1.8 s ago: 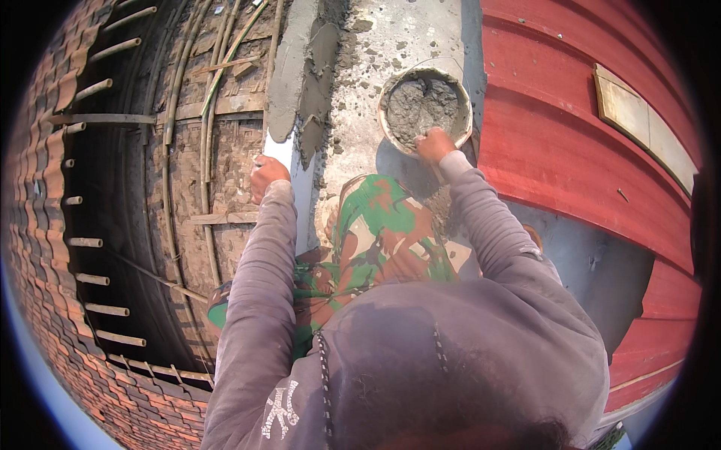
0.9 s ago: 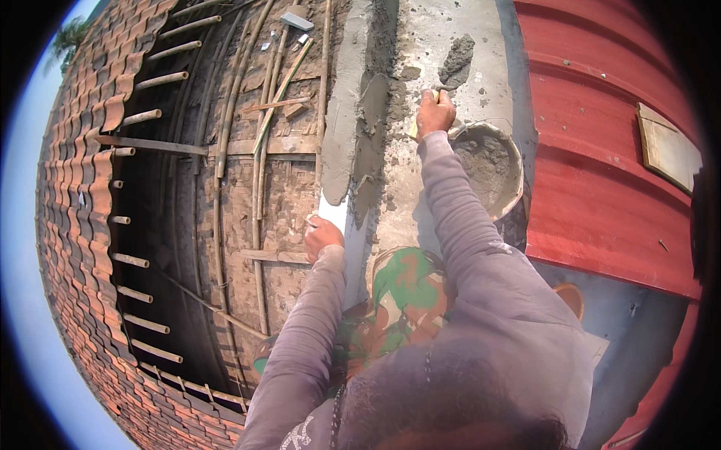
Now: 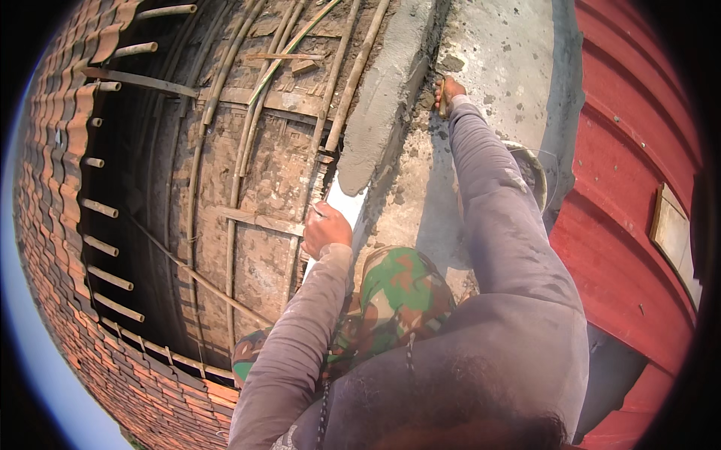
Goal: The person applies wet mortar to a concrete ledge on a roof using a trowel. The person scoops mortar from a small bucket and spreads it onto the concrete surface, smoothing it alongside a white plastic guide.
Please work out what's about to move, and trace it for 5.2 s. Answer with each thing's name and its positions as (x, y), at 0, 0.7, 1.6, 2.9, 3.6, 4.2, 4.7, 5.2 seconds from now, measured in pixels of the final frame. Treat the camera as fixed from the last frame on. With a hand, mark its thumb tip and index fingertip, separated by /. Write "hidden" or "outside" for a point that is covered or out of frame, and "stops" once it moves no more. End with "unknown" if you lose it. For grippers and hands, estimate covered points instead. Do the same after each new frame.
metal trowel with wooden handle: (439, 81) (422, 108) (501, 221) (425, 105) (443, 89) (426, 95) (427, 100) (403, 146)
right hand: (449, 74)/(436, 82) (426, 112)/(416, 117) (496, 238)/(497, 242) (434, 94)/(422, 113) (453, 110)/(462, 114) (440, 108)/(455, 117) (436, 96)/(423, 109) (411, 145)/(402, 157)

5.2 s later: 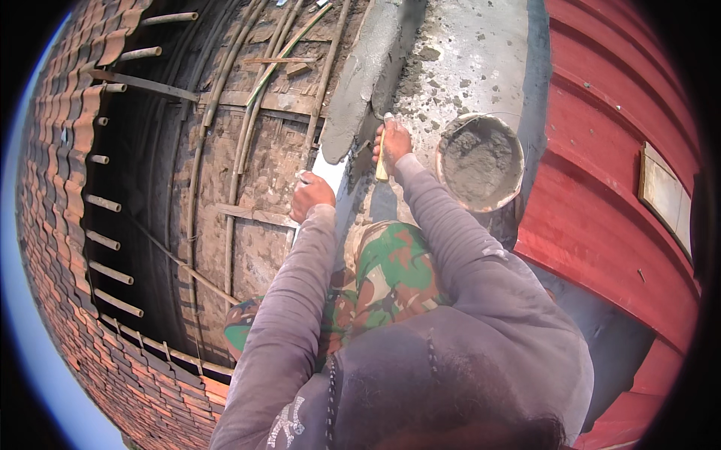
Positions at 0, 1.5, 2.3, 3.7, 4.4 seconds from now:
metal trowel with wooden handle: (381, 126) (471, 180) (473, 185) (406, 75) (400, 82)
right hand: (388, 124)/(381, 136) (478, 199)/(477, 206) (473, 203)/(474, 212) (416, 72)/(404, 73) (408, 80)/(396, 88)

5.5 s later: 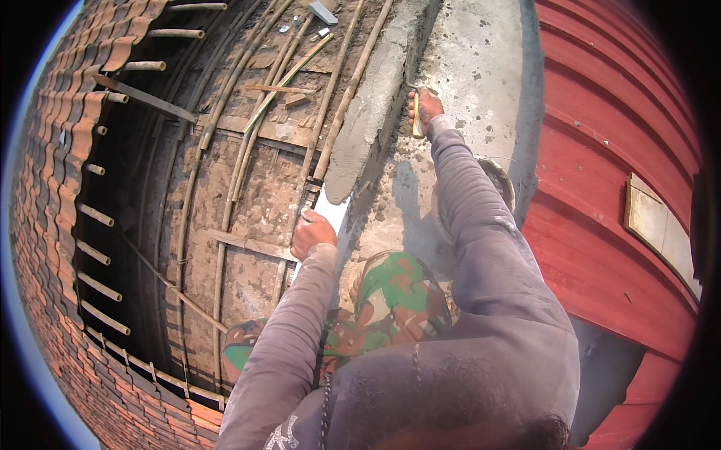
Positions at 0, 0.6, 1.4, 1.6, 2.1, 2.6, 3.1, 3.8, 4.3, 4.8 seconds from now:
metal trowel with wooden handle: (413, 92) (407, 123) (421, 110) (417, 111) (403, 118) (399, 135) (405, 116) (480, 230) (461, 219) (476, 223)
left hand: (306, 213)/(309, 223) (303, 212)/(307, 224) (304, 211)/(306, 222) (304, 212)/(307, 225) (305, 212)/(309, 224) (305, 209)/(308, 221) (305, 208)/(306, 219) (303, 210)/(305, 222) (300, 207)/(307, 218) (296, 203)/(286, 204)
right hand: (420, 87)/(408, 97) (415, 118)/(406, 128) (427, 107)/(417, 115) (425, 105)/(412, 112) (409, 115)/(401, 128) (405, 131)/(396, 143) (410, 108)/(401, 116) (486, 247)/(495, 243) (465, 226)/(463, 235) (478, 237)/(472, 249)

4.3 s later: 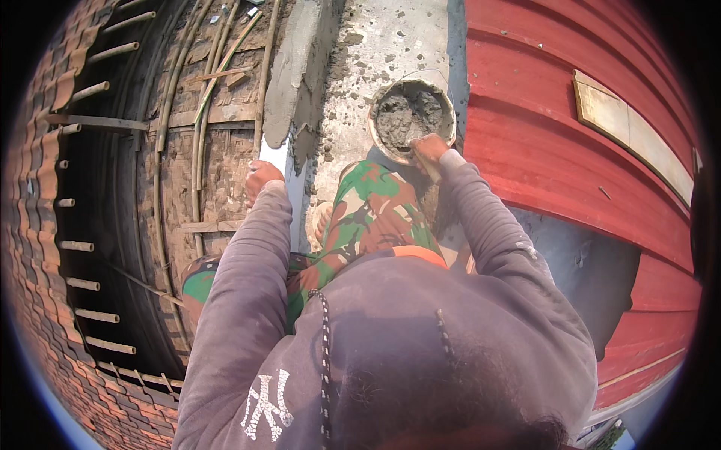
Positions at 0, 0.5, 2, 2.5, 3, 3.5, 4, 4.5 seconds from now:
metal trowel with wooden handle: (410, 142) (419, 136) (355, 40) (350, 30) (363, 23) (362, 30) (355, 25) (355, 42)
left hand: (254, 162)/(262, 173) (251, 163)/(242, 167) (253, 169)/(261, 180) (254, 168)/(262, 178) (254, 162)/(265, 169) stops
right hand: (415, 147)/(416, 157) (424, 149)/(423, 163) (360, 33)/(351, 41) (352, 26)/(348, 36) (363, 17)/(357, 26) (367, 27)/(361, 37) (357, 20)/(353, 30) (358, 35)/(353, 47)

